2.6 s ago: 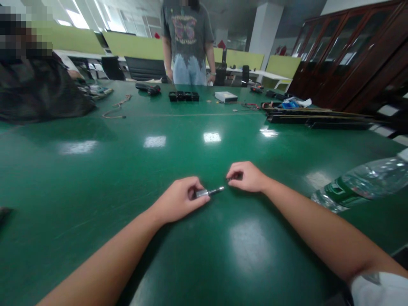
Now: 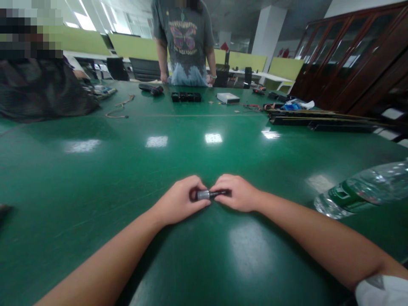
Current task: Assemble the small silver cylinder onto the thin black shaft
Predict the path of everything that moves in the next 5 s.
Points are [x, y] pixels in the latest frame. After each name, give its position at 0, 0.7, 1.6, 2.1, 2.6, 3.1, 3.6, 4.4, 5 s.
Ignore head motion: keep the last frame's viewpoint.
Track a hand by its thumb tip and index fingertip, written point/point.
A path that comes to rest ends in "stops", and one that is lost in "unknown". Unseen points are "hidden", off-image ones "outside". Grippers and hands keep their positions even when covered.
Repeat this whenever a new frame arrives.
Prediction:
thin black marker cap: [221, 193] [215, 192] [216, 192] [218, 193] [219, 192] [220, 192] [225, 191] [235, 182] [219, 192]
left hand: [208, 202]/[204, 196] [200, 202]/[198, 196] [204, 199]/[202, 194] [205, 200]/[202, 195] [206, 201]/[202, 195] [206, 200]/[203, 196] [206, 200]/[203, 195] stops
right hand: [217, 199]/[209, 195] [211, 203]/[205, 197] [213, 199]/[206, 194] [213, 200]/[208, 195] [214, 198]/[210, 194] [216, 199]/[212, 194] [219, 198]/[217, 194] [230, 188]/[228, 187] [212, 199]/[209, 194]

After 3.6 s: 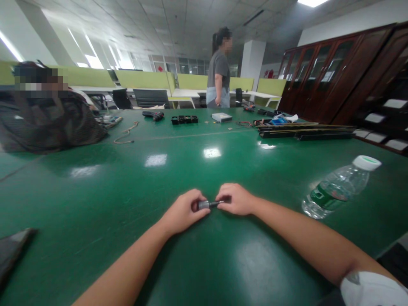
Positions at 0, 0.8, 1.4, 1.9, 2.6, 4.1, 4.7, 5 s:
thin black marker cap: [224, 201] [232, 192] [218, 202] [219, 203] [219, 203] [228, 199] [224, 201] [221, 202]
right hand: [218, 207]/[216, 204] [228, 198]/[227, 197] [212, 209]/[210, 205] [214, 210]/[211, 207] [215, 210]/[212, 207] [224, 206]/[224, 204] [218, 209]/[217, 205] [217, 209]/[212, 204]

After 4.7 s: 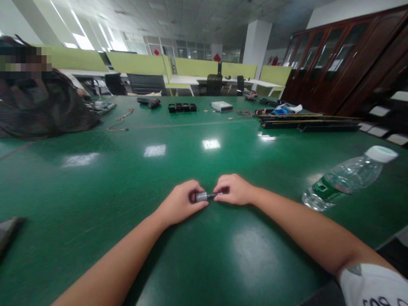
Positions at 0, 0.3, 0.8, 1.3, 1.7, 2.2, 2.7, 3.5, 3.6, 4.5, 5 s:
thin black marker cap: [221, 192] [218, 193] [217, 194] [218, 194] [219, 194] [221, 194] [229, 185] [218, 194] stops
right hand: [215, 200]/[214, 197] [214, 200]/[209, 195] [212, 200]/[209, 198] [212, 200]/[211, 198] [214, 201]/[212, 198] [216, 200]/[217, 198] [225, 191]/[226, 190] [215, 199]/[209, 197] [215, 200]/[209, 197] [212, 202]/[209, 200] [215, 202]/[212, 200]

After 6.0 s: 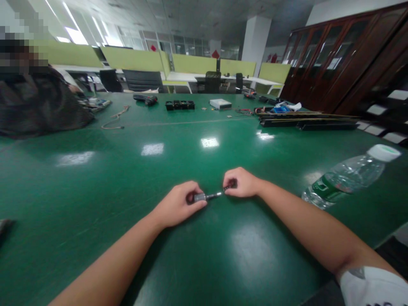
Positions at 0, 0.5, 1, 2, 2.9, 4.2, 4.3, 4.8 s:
thin black marker cap: [229, 186] [223, 190] [216, 195] [217, 196] [221, 194] [216, 195] stops
right hand: [226, 194]/[226, 192] [217, 199]/[217, 196] [213, 202]/[208, 198] [213, 202]/[209, 200] [216, 201]/[216, 198] [211, 201]/[207, 199] stops

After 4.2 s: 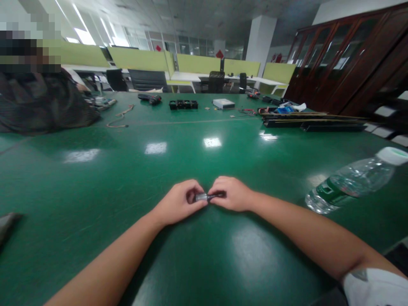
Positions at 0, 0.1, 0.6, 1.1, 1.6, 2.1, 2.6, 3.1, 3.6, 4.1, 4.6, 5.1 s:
thin black marker cap: [217, 195] [217, 196] [217, 196] [218, 196] [220, 197] [222, 196] [224, 194] [229, 189] [218, 194] stops
right hand: [212, 201]/[209, 198] [212, 201]/[209, 199] [212, 202]/[209, 200] [213, 203]/[211, 200] [215, 203]/[212, 200] [217, 202]/[215, 200] [218, 201]/[218, 198] [226, 195]/[226, 193] [211, 201]/[208, 198] [212, 202]/[208, 199] [213, 202]/[208, 200] [215, 202]/[212, 199]

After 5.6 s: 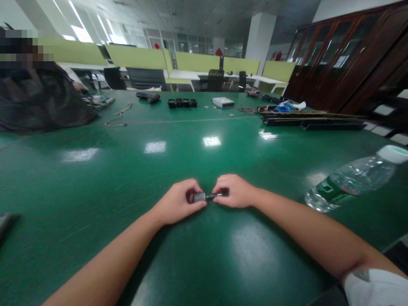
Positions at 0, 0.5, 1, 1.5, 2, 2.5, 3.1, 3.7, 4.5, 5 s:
thin black marker cap: [221, 194] [223, 191] [229, 186] [221, 192] [217, 193] [218, 194] [220, 194] [223, 191] [229, 186] [220, 192]
right hand: [214, 201]/[214, 198] [217, 199]/[218, 197] [224, 192]/[225, 191] [217, 202]/[208, 195] [211, 201]/[208, 198] [212, 200]/[208, 198] [215, 200]/[211, 197] [219, 197]/[217, 196] [227, 193]/[225, 192] [216, 200]/[209, 196]

